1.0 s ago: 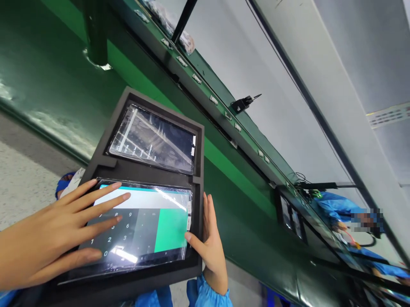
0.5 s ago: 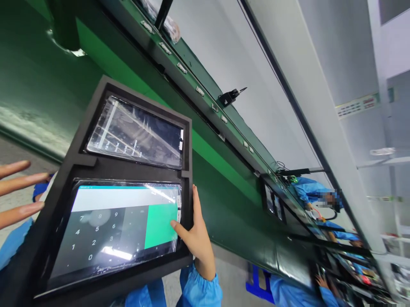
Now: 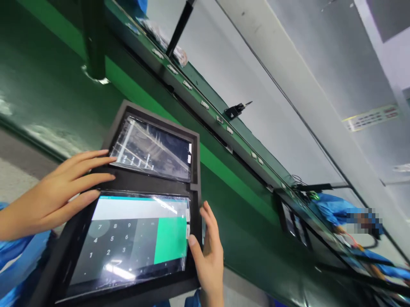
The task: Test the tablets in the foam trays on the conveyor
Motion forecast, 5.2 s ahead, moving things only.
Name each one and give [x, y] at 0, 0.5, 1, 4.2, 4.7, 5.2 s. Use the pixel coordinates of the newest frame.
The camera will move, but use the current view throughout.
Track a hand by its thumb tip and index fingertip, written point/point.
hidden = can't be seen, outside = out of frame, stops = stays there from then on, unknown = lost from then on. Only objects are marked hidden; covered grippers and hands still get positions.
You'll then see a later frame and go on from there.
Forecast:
black foam tray with two tablets: [146, 186] [265, 189] stops
black foam tray with two tablets: hidden hidden hidden [159, 151] [159, 184] [158, 183]
right hand: [187, 232]/[196, 212] [116, 281]/[117, 259] outside/[120, 274] unknown

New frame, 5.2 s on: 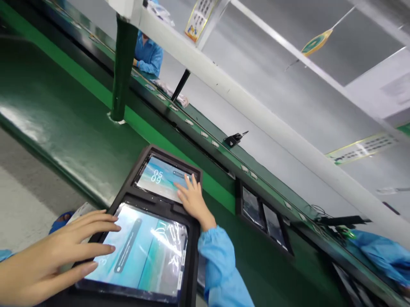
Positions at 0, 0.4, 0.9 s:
right hand: [179, 191]/[175, 183] [192, 186]/[191, 179] [176, 213]/[174, 205]

